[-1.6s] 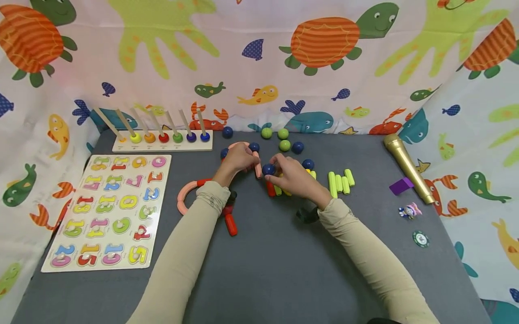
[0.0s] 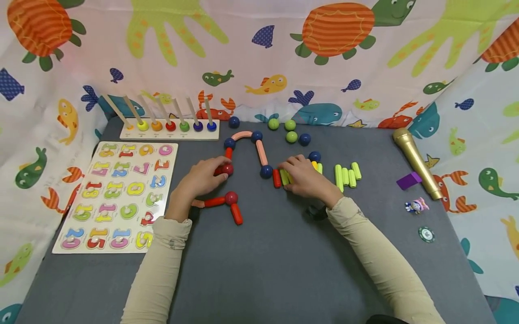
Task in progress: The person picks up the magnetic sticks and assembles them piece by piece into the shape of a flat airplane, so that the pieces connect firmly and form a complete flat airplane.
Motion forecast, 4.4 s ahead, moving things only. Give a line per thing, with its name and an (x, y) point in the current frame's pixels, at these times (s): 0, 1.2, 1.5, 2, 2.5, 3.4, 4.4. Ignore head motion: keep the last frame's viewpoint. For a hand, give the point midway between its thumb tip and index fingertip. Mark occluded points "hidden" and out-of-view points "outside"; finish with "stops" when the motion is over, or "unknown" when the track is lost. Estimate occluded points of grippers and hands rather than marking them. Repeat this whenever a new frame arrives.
short green magnetic stick: (285, 177) (242, 169) stops
blue magnetic ball: (234, 122) (234, 122) (234, 122) (234, 122) (234, 122) (240, 122) (234, 232)
left hand: (232, 169) (234, 170) (238, 170) (238, 169) (225, 184) (234, 197) (236, 197)
right hand: (282, 178) (256, 168) (261, 171) (255, 172) (248, 141) (238, 122) (246, 229)

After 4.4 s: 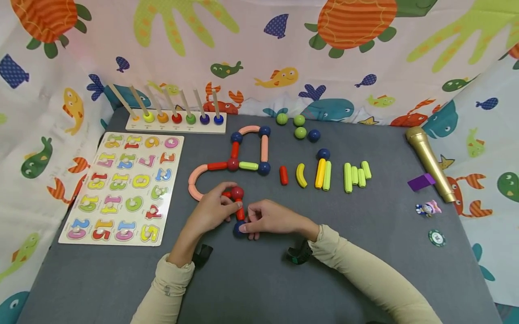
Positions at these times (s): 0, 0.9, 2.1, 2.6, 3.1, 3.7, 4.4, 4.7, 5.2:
curved yellow magnetic stick: (300, 176) (300, 170) (256, 237) (257, 237) (261, 236) stops
blue magnetic ball: (324, 155) (324, 155) (324, 155) (324, 155) (322, 154) (320, 153) (303, 172) (282, 213) (276, 232)
left hand: (242, 194) (237, 198) (240, 217) (242, 211) (263, 239) stops
right hand: (252, 228) (302, 176) (263, 239) (267, 228) (311, 156) (317, 154) (302, 171) (279, 211) (282, 208)

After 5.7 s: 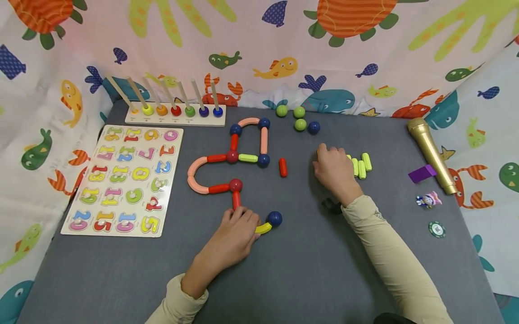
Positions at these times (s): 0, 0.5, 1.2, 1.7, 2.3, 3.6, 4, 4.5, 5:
curved yellow magnetic stick: (263, 229) (262, 230) (259, 235) (259, 236) hidden hidden (248, 241) stops
blue magnetic ball: (274, 219) (274, 219) (274, 219) (274, 219) hidden (270, 233) (269, 239) stops
straight yellow magnetic stick: (303, 180) (288, 189) (276, 204) (276, 206) (278, 199) (268, 204) (269, 213) stops
blue magnetic ball: (314, 128) (314, 128) (314, 128) (313, 131) (305, 148) (265, 185) (266, 187) (267, 189) (268, 192)
short red magnetic stick: (283, 167) (283, 167) (283, 167) (283, 167) (283, 167) (282, 163) (252, 171) (250, 188) (252, 190)
left hand: (261, 231) (261, 233) (258, 236) (261, 236) (288, 221) (279, 225) (242, 190) (236, 186) (235, 188)
right hand: (321, 159) (292, 190) (278, 207) (308, 136) (304, 146) (283, 168) (255, 177) (253, 189) (268, 181)

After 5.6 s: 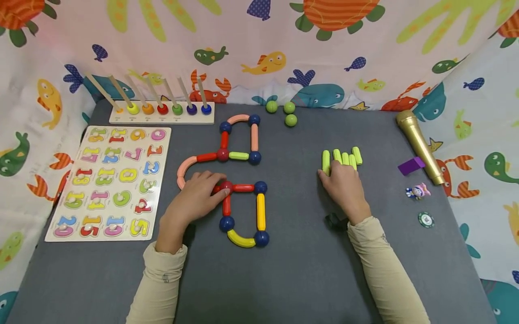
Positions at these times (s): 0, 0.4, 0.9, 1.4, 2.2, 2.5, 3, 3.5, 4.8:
long green magnetic stick: (326, 162) (288, 164) (273, 159) stops
long green magnetic stick: (337, 157) (337, 157) (337, 157) (338, 159) (316, 167) (295, 181) (282, 186) stops
green magnetic ball: (291, 120) (291, 120) (291, 120) (291, 120) (291, 120) (291, 120) (291, 120) (291, 120) (295, 163)
right hand: (326, 174) (298, 168) (286, 160) (341, 168) (321, 174) (303, 184) (292, 183) (295, 130) (294, 165)

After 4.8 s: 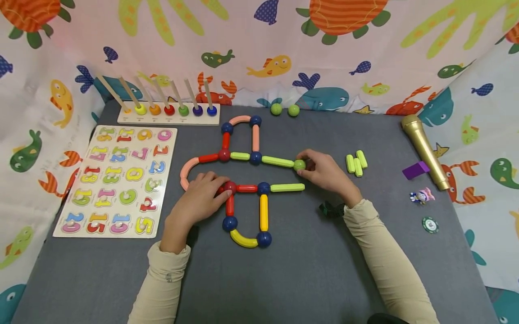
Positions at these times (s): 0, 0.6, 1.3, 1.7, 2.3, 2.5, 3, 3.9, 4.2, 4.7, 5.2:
long green magnetic stick: (288, 187) (290, 187) (288, 178) (287, 176) (283, 180) stops
left hand: (233, 187) (281, 182) (286, 182) (286, 181) (268, 174) (244, 178) (229, 207) (234, 211) stops
right hand: (298, 167) (301, 164) (302, 164) (303, 167) (304, 169) (302, 170) (300, 171) (305, 146) (308, 124) (347, 156) (342, 161)

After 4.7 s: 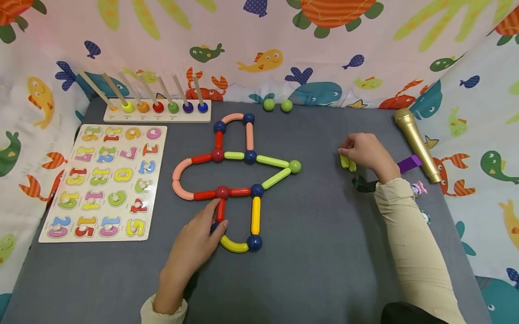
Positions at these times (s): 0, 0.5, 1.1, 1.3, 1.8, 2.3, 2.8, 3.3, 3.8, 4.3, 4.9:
short green magnetic stick: (344, 160) (338, 157) (302, 151) stops
short green magnetic stick: (352, 166) (352, 166) (352, 166) (352, 166) (354, 166) (333, 161) (312, 167) stops
green magnetic ball: (286, 105) (286, 105) (286, 105) (286, 105) (286, 105) (286, 105) (286, 105) (286, 105) (286, 106) (304, 123) (302, 140)
right hand: (340, 151) (336, 157) (305, 144) (304, 145) (346, 151) (332, 157) (315, 169) (317, 131) (288, 108) (302, 122) (309, 128)

